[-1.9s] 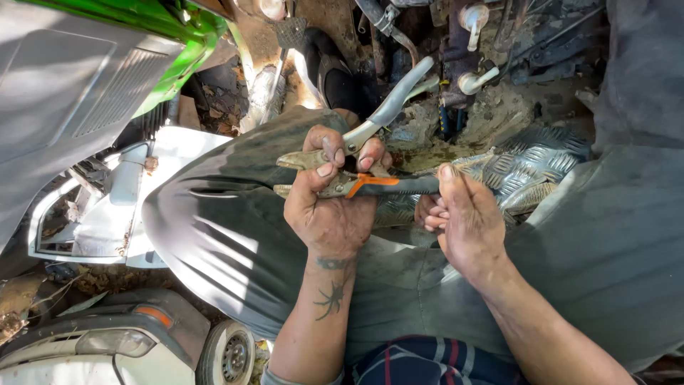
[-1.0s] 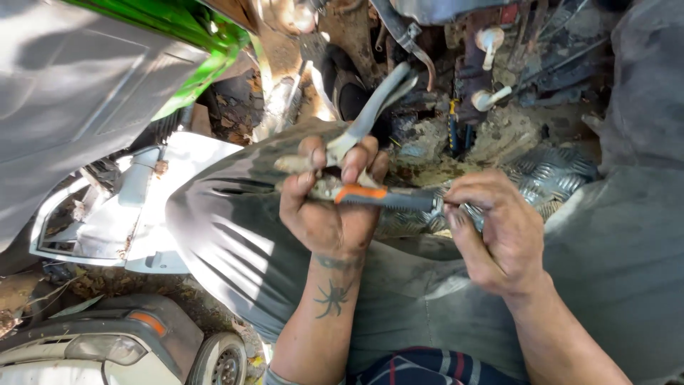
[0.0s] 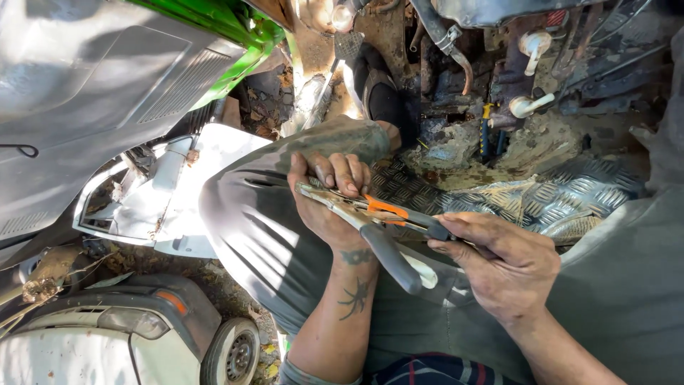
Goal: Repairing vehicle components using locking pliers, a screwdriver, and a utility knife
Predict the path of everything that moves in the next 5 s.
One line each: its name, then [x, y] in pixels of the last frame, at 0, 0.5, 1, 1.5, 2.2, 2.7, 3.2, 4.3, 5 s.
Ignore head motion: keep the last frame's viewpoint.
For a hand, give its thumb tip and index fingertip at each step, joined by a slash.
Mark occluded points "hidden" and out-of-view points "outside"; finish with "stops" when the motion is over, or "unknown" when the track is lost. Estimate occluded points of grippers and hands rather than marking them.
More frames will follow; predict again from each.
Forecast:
locking pliers with grey and orange handles: [369, 217] [357, 210] [359, 193] [362, 186] [477, 170] [516, 183] [506, 177] [505, 189] [508, 190]
small white bottle with red cap: hidden hidden hidden hidden outside [607, 301] [611, 281] [616, 280] [622, 289]
left hand: [294, 159]/[322, 184] [269, 153]/[312, 168] [282, 141]/[329, 147] [342, 128]/[366, 152] [426, 90]/[458, 107] [463, 76]/[507, 108] [456, 73]/[511, 96] [460, 80]/[529, 79] [464, 83]/[533, 110]
right hand: [433, 250]/[447, 227] [412, 254]/[416, 232] [419, 238]/[420, 241] [505, 322]/[529, 322] outside [595, 337]/[683, 285] [656, 345]/outside [678, 348]/outside outside

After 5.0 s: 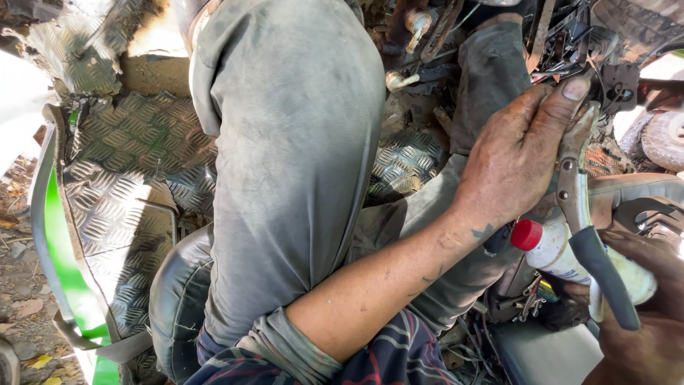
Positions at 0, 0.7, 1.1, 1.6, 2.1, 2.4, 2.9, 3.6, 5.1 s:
locking pliers with grey and orange handles: [573, 201] [578, 204] [585, 204] [518, 166] [543, 176] [527, 164] [529, 171] [474, 132] [454, 159]
small white bottle with red cap: [582, 260] [572, 265] [579, 262] [648, 331] [583, 288] [552, 267] stops
left hand: [573, 96]/[571, 129] [581, 98]/[572, 134] [594, 100]/[589, 134] [527, 53]/[537, 88] [588, 80]/[598, 122] [554, 56]/[565, 95] [595, 61]/[591, 96] [501, 149]/[496, 148] [482, 149]/[463, 185]
right hand: [568, 288]/[620, 242] [562, 301]/[613, 251] [565, 295]/[620, 252] [628, 347]/[654, 328] [481, 260]/[488, 272] [479, 261]/[505, 281] [497, 214]/[482, 205] [479, 183]/[460, 183] [462, 172]/[445, 194]

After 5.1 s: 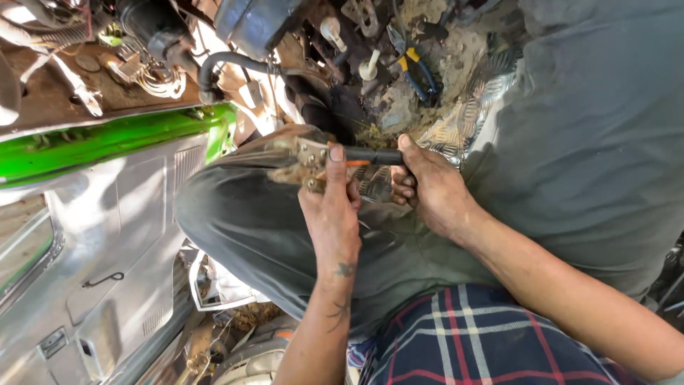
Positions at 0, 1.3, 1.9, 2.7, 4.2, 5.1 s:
locking pliers with grey and orange handles: [337, 164] [319, 177] [308, 187] [312, 174] [335, 162] [335, 161]
left hand: [335, 145]/[351, 184] [303, 186]/[350, 184] [298, 170]/[311, 184] [314, 156]/[330, 160] [351, 139]/[344, 145] [328, 140]/[347, 160]
right hand: [409, 132]/[401, 171] [406, 144]/[382, 173] [391, 164]/[385, 177] [384, 161]/[390, 152] [409, 134]/[410, 170] [428, 141]/[417, 165]

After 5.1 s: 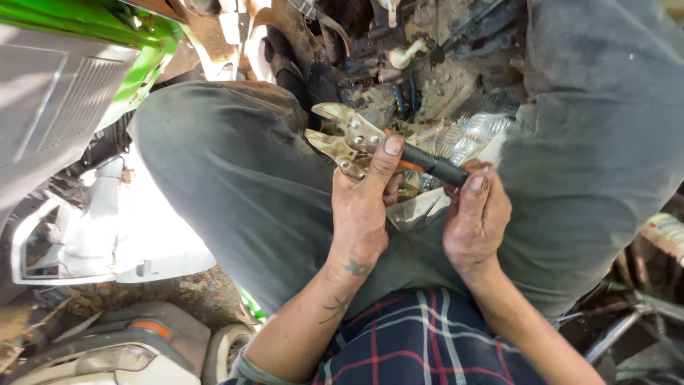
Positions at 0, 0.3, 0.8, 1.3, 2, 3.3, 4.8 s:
locking pliers with grey and orange handles: [379, 155] [371, 172] [373, 172] [372, 171] [390, 191] [380, 176] [346, 192]
left hand: [395, 134]/[399, 161] [409, 174]/[387, 170] [410, 168]/[389, 166] [357, 139]/[374, 199] [422, 173]/[407, 177] [401, 206]/[397, 158] [386, 207]/[350, 153]
right hand: [485, 172]/[454, 188] [491, 160]/[463, 189] [490, 181]/[452, 193] [487, 181]/[452, 186] [429, 211]/[417, 218] [422, 226]/[412, 184] [414, 259]/[420, 253]

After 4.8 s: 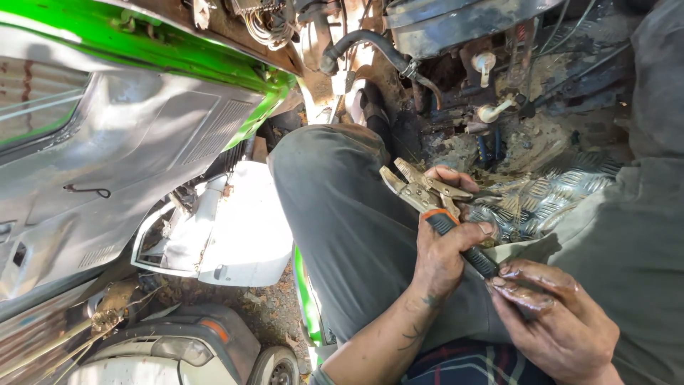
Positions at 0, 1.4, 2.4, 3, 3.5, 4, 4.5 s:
locking pliers with grey and orange handles: [440, 212] [442, 210] [462, 198] [434, 193] stops
left hand: [481, 233]/[454, 178] [437, 180]/[462, 201] [486, 187]/[501, 183] [469, 177]/[452, 161] [458, 179]/[453, 163] [449, 175]/[444, 164] [448, 181]/[441, 167]
right hand: [492, 290]/[503, 284] [471, 279]/[475, 295] [493, 279]/[486, 291] [475, 259]/[488, 265] [484, 250]/[472, 260] [476, 254]/[490, 240] [478, 256]/[493, 247]

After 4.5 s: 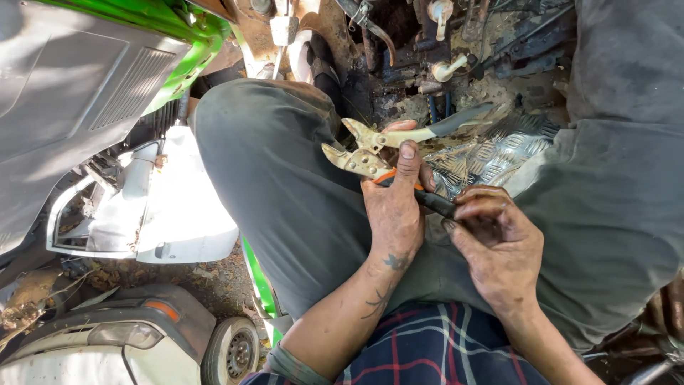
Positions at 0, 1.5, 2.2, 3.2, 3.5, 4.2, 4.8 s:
locking pliers with grey and orange handles: [391, 159] [403, 178] [404, 177] [394, 175] [393, 174] [408, 180] [423, 185]
left hand: [411, 147]/[404, 131] [416, 156]/[423, 148] [420, 159]/[422, 142] [405, 154]/[416, 151] [406, 153]/[415, 150] [410, 155]/[428, 156] [413, 163]/[415, 129]
right hand: [444, 225]/[459, 215] [476, 231]/[466, 227] [457, 249]/[481, 205] [472, 226]/[454, 218] [451, 239]/[464, 220] [465, 224]/[473, 220] [456, 226]/[470, 208]

